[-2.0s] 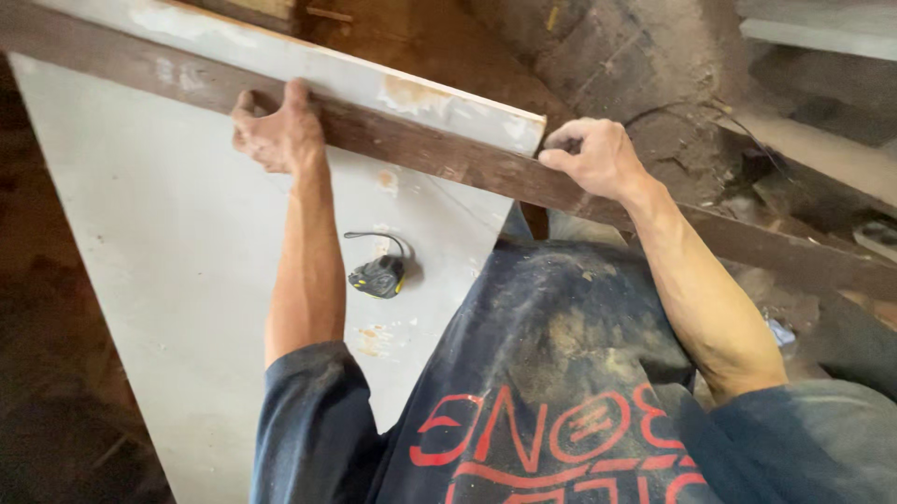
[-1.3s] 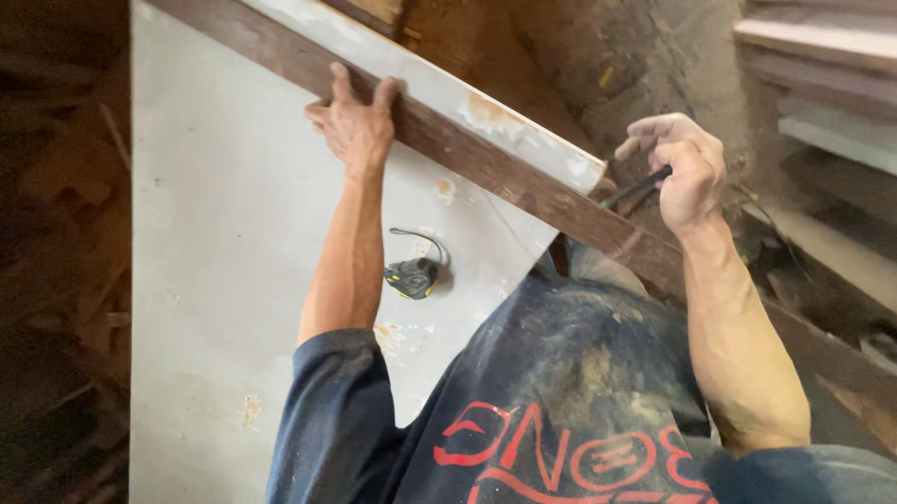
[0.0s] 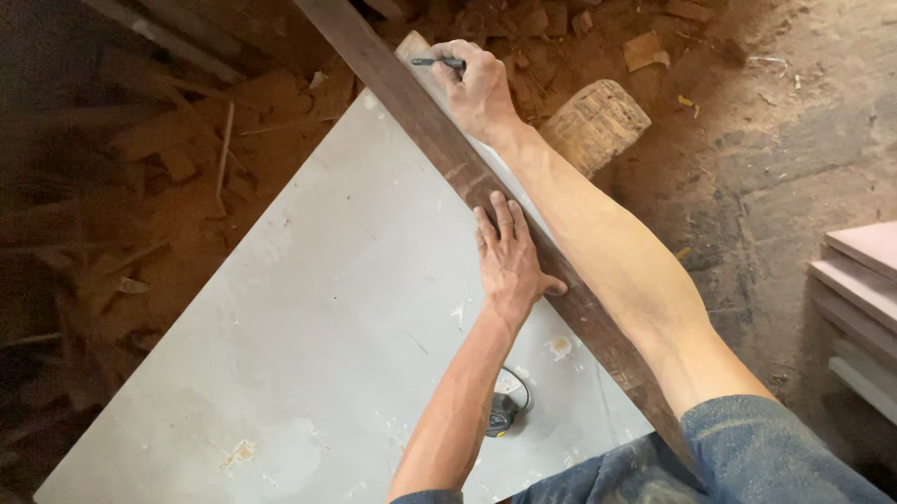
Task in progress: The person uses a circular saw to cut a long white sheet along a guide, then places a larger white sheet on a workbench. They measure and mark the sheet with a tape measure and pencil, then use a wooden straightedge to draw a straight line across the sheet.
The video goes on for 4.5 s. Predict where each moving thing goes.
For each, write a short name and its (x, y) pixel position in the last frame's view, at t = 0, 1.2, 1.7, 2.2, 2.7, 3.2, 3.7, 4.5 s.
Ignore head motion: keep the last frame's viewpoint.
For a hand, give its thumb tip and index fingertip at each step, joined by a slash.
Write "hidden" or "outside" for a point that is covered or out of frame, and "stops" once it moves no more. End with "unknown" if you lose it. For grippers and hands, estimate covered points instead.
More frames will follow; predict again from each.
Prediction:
long dark wooden straightedge: (638, 378) (639, 376) (631, 374) (637, 397) (617, 391) (637, 394) (640, 397) (625, 394)
black pencil: (440, 62) (610, 259) (613, 262) (706, 326) (719, 411) (657, 427) (659, 430) (748, 411)
left hand: (563, 293)/(508, 202) (511, 197)/(488, 188) (507, 200)/(485, 191) (498, 196)/(471, 189) (484, 194)/(440, 170) (493, 196)/(448, 172) (495, 197)/(451, 174) (500, 226)/(449, 177)
right hand: (436, 64)/(434, 51) (596, 253)/(589, 247) (598, 251)/(586, 248) (773, 306)/(720, 299) (732, 413)/(723, 405) (632, 425)/(668, 425) (636, 427)/(673, 427) (781, 413)/(746, 407)

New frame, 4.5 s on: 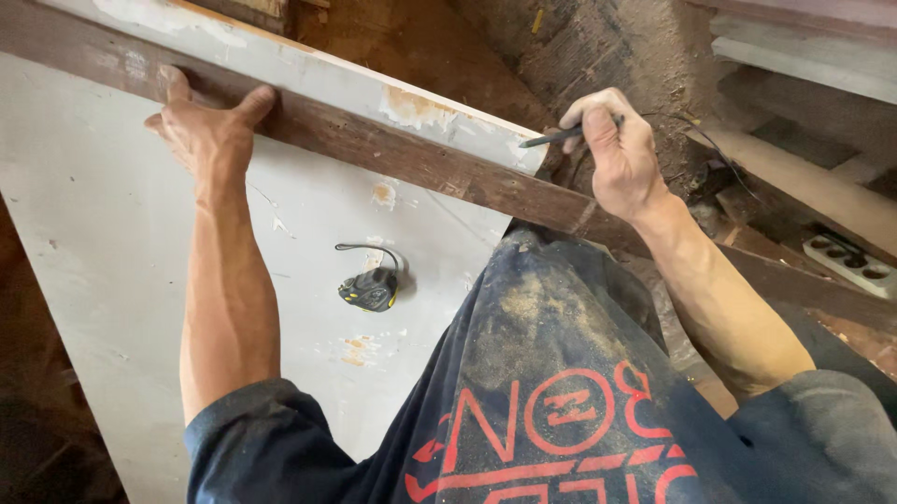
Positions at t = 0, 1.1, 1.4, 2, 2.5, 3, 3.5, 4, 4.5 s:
long dark wooden straightedge: (505, 190) (507, 184) (498, 175) (460, 171) (475, 171) (504, 181) (504, 194) (510, 191) (494, 184)
black pencil: (568, 134) (428, 76) outside outside outside (153, 1) (490, 163) (506, 133) (270, 60)
left hand: (267, 97)/(171, 74) (306, 104)/(167, 57) (317, 95)/(177, 52) (325, 95)/(193, 52) (323, 96)/(189, 51) (319, 100)/(180, 51) (289, 114)/(149, 60) (294, 109)/(153, 60) (308, 104)/(169, 53)
right hand: (589, 115)/(571, 131) (428, 84)/(425, 68) outside outside outside (144, 19)/(143, 4) (489, 176)/(486, 160) (513, 143)/(509, 125) (270, 67)/(268, 56)

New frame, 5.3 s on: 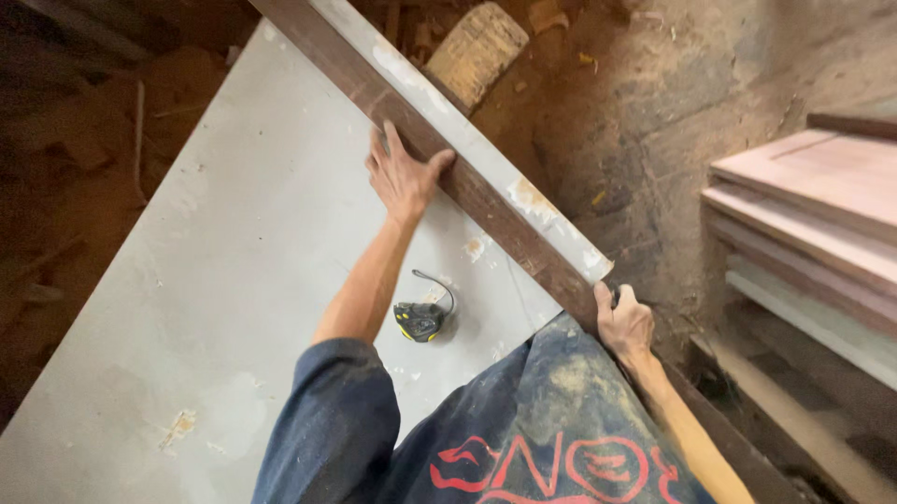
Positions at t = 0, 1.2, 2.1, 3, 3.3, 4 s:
long dark wooden straightedge: (563, 284) (685, 145) outside outside outside hidden
black pencil: (615, 295) (769, 273) outside outside outside outside
left hand: (452, 156)/(383, 122) (692, 111)/(650, 102) outside outside outside (500, 58)/(493, 72)
right hand: (598, 283)/(615, 297) (719, 271)/(749, 279) outside outside outside outside

